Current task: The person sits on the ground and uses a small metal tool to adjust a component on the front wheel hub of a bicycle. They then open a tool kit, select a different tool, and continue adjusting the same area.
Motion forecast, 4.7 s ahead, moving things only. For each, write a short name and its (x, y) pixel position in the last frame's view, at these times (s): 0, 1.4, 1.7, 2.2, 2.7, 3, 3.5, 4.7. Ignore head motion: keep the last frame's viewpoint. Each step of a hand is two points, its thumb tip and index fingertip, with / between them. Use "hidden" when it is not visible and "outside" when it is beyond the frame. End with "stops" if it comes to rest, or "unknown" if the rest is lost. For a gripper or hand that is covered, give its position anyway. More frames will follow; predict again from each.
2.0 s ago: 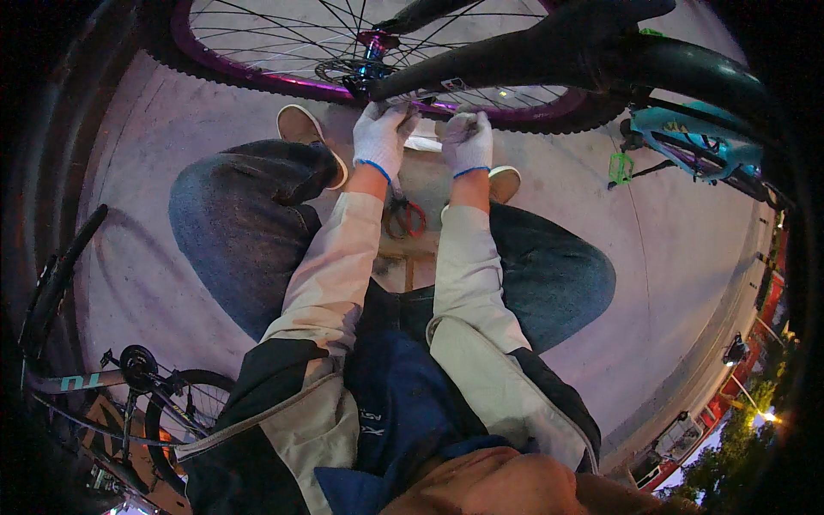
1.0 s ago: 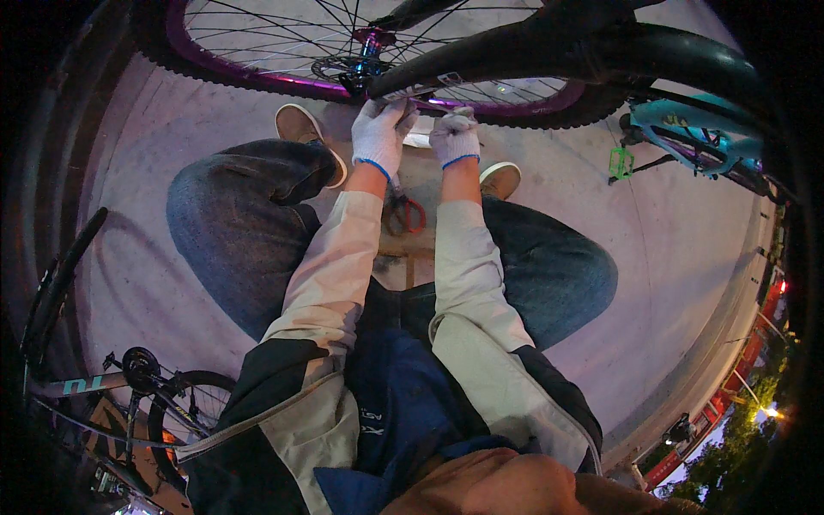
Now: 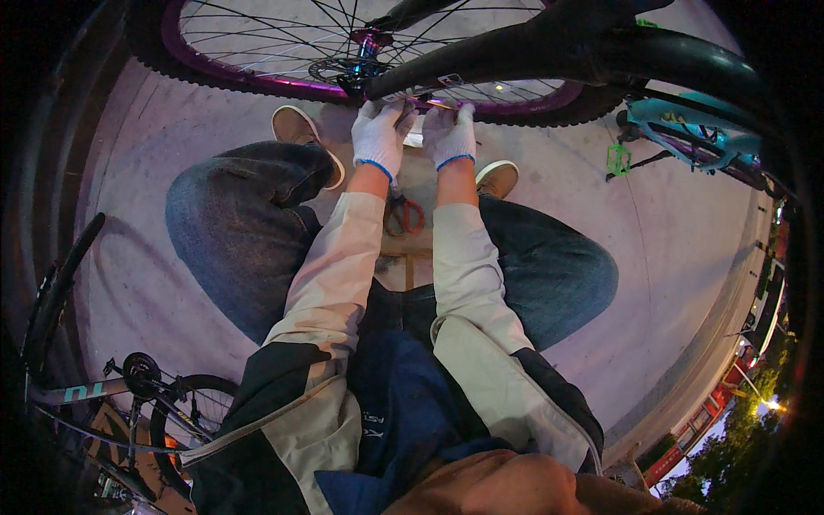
small silver hex key: (438, 104) (466, 112) (456, 101) (480, 111) (474, 113) (481, 111) (567, 130) (539, 208)
black disc brake caliper: (400, 97) (407, 99) (417, 99) (437, 111) (430, 101) stops
left hand: (398, 98)/(390, 91) (401, 100)/(393, 92) (403, 102)/(398, 92) (420, 123)/(418, 112) (405, 124)/(405, 116) (428, 146)/(436, 136) (398, 247)/(449, 233) (402, 202)/(452, 213)
right hand: (466, 106)/(451, 104) (449, 104)/(446, 98) (457, 106)/(452, 99) (474, 109)/(473, 100) (479, 108)/(476, 102) (486, 110)/(483, 106) (530, 152)/(528, 139) (471, 243)/(478, 210)

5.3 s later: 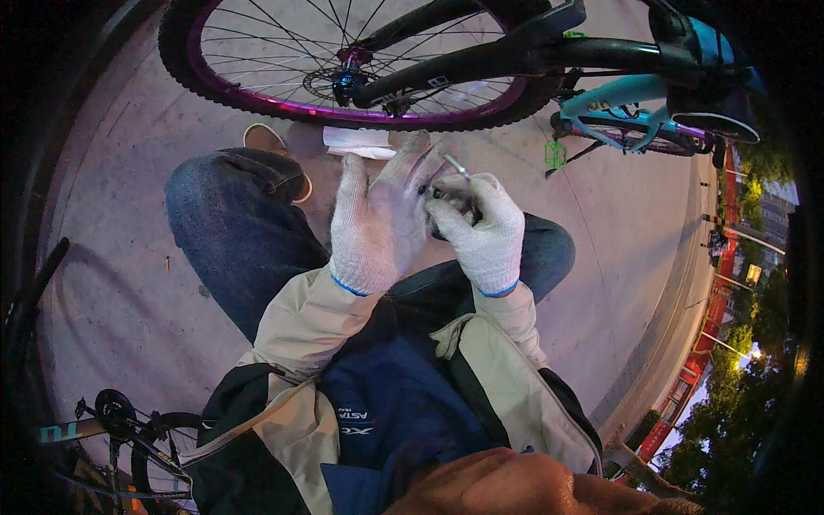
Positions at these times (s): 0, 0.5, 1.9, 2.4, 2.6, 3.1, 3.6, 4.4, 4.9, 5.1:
small silver hex key: (458, 169) (448, 180) (452, 191) (440, 149) (420, 166) (420, 182) hidden hidden hidden hidden
left hand: (344, 153)/(431, 136) (391, 177)/(439, 141) (434, 203)/(436, 207) (449, 216)/(450, 219) (451, 225)/(451, 226) (459, 230)/(457, 232) (452, 212)/(447, 203) (229, 253)/(247, 238) (265, 165)/(278, 165) (215, 199)/(228, 195)
right hand: (436, 207)/(445, 181) (434, 208)/(442, 183) (440, 221)/(452, 201) (420, 162)/(426, 163) (396, 185)/(409, 187) (401, 206)/(410, 207) (385, 175)/(391, 174) (375, 123)/(372, 108) (355, 199)/(352, 182) (320, 206)/(320, 188)

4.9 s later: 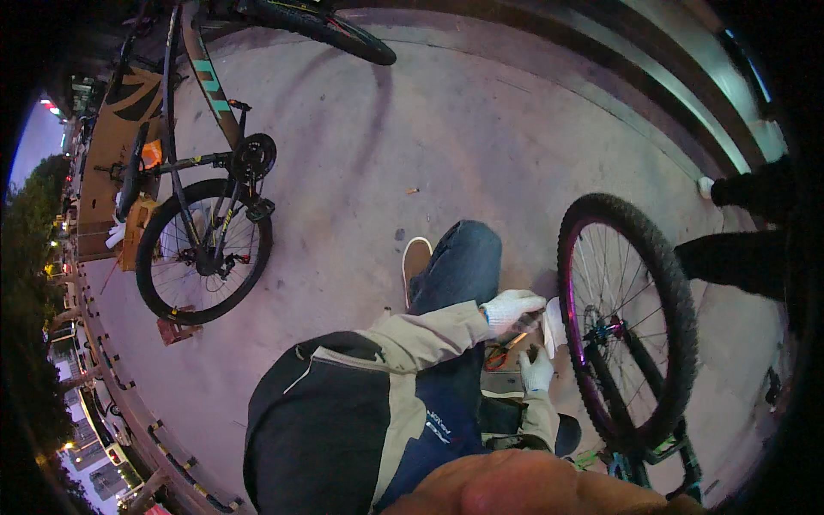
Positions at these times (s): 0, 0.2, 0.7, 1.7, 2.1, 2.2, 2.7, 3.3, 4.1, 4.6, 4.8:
square tin of bolts and tools: hidden hidden hidden (251, 1) (251, 1) (251, 1) (253, 2) outside outside (376, 33) (407, 113)
left hand: (542, 299)/(542, 307) (517, 280)/(521, 287) (334, 149)/(348, 146) (352, 16)/(355, 25) outside outside outside outside outside (462, 29)/(465, 53) (492, 92)/(487, 113)
right hand: (522, 351)/(532, 343) (519, 342)/(529, 334) (592, 210)/(596, 207) outside outside outside outside outside outside (340, 29)/(331, 46) (347, 104)/(343, 130)

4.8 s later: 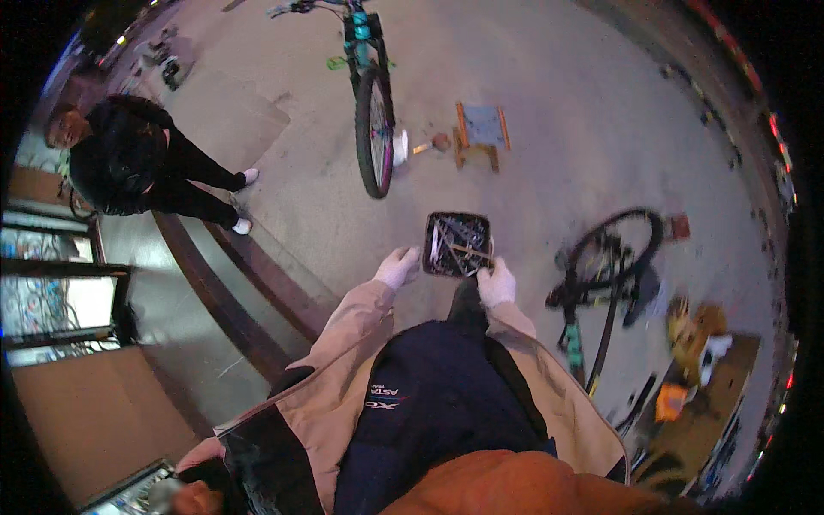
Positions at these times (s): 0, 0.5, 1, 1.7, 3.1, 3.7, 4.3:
square tin of bolts and tools: (458, 245) (462, 104) (458, 92) (529, 157) stops
long silver hex key: hidden hidden (482, 131) (482, 131) (545, 69) (551, 83) (557, 95)
wooden folding stool with blue seat: (482, 131) (482, 131) (482, 131) (559, 221) hidden hidden hidden
left hand: (417, 249)/(418, 252) (451, 123)/(448, 132) (456, 112)/(449, 120) (529, 184)/(520, 183) (522, 179)/(512, 175) (521, 182)/(505, 172) (521, 184)/(501, 177)
right hand: (484, 268)/(490, 260) (498, 115)/(500, 113) (502, 81)/(500, 77) (593, 209)/(581, 213) (560, 116)/(554, 115) (622, 125)/(622, 122) (576, 116)/(574, 112)

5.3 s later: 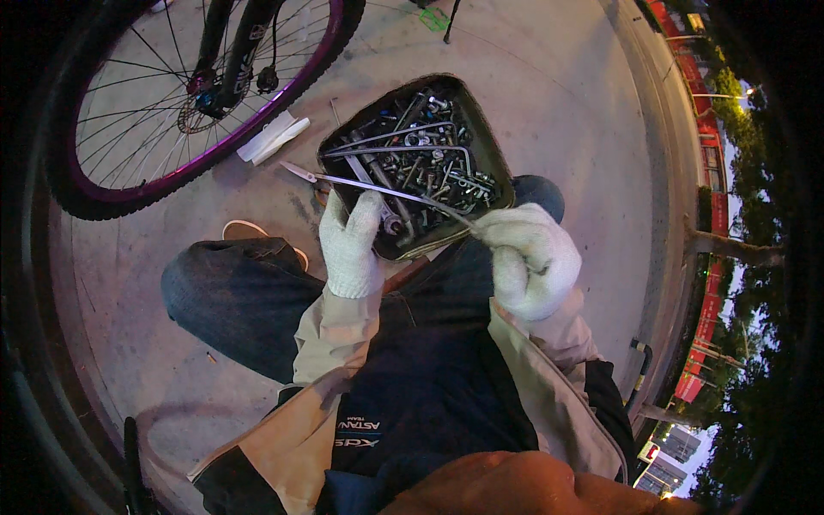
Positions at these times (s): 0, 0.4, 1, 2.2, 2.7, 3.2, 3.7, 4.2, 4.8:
square tin of bolts and tools: (416, 165) (409, 165) (407, 166) stops
long silver hex key: (474, 228) (493, 178) (491, 173) (503, 172) (482, 171) (489, 171) (516, 163) (514, 189) (439, 239)
dark bolt with washer: hidden hidden hidden hidden hidden hidden (495, 140) (482, 178) (368, 238)
left hand: (372, 193)/(367, 168) (366, 193)/(358, 168) (361, 191)/(352, 168) (357, 190)/(348, 171) (374, 190)/(360, 175) (361, 186)/(354, 176) (355, 184)/(347, 172) (361, 186)/(352, 170) (365, 193)/(358, 177)
right hand: (498, 239)/(494, 229) (506, 193)/(508, 183) (523, 190)/(515, 183) (531, 182)/(519, 174) (509, 184)/(499, 173) (519, 180)/(499, 171) (542, 176)/(530, 172) (549, 188)/(535, 190) (478, 231)/(457, 232)

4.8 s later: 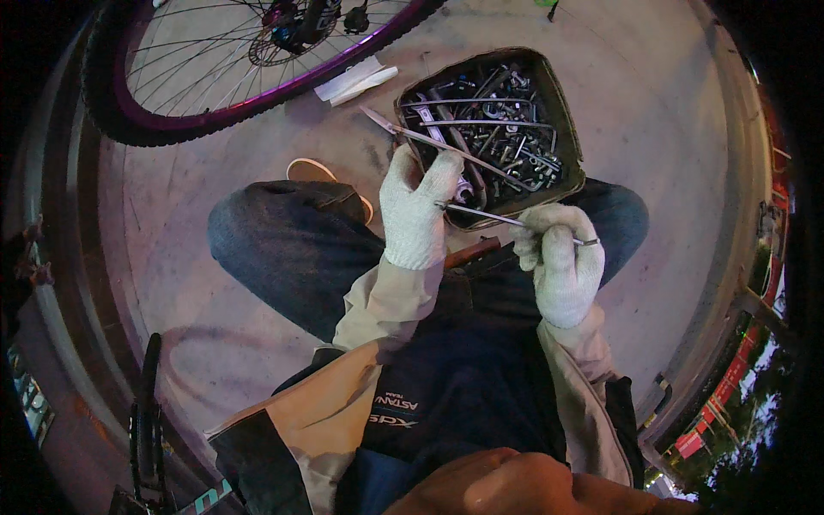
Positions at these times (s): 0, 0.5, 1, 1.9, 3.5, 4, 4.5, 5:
square tin of bolts and tools: (489, 135) (489, 135) (490, 136) (489, 137) (440, 124) (459, 145) stops
long silver hex key: (512, 221) (507, 226) (501, 227) (535, 224) (612, 153) (552, 153) (566, 189) (536, 158)
dark bolt with washer: (440, 203) (434, 205) (433, 216) (482, 215) hidden hidden hidden hidden
left hand: (445, 155)/(441, 138) (445, 156)/(442, 142) (450, 154)/(444, 142) (447, 159)/(440, 148) (381, 140)/(386, 118) (393, 153)/(403, 127) stops
right hand: (553, 225)/(532, 219) (540, 228)/(520, 221) (543, 226)/(512, 217) (564, 221)/(543, 215) (668, 192)/(643, 168) (554, 184)/(560, 171) (579, 217)/(582, 208) (542, 183)/(548, 173)

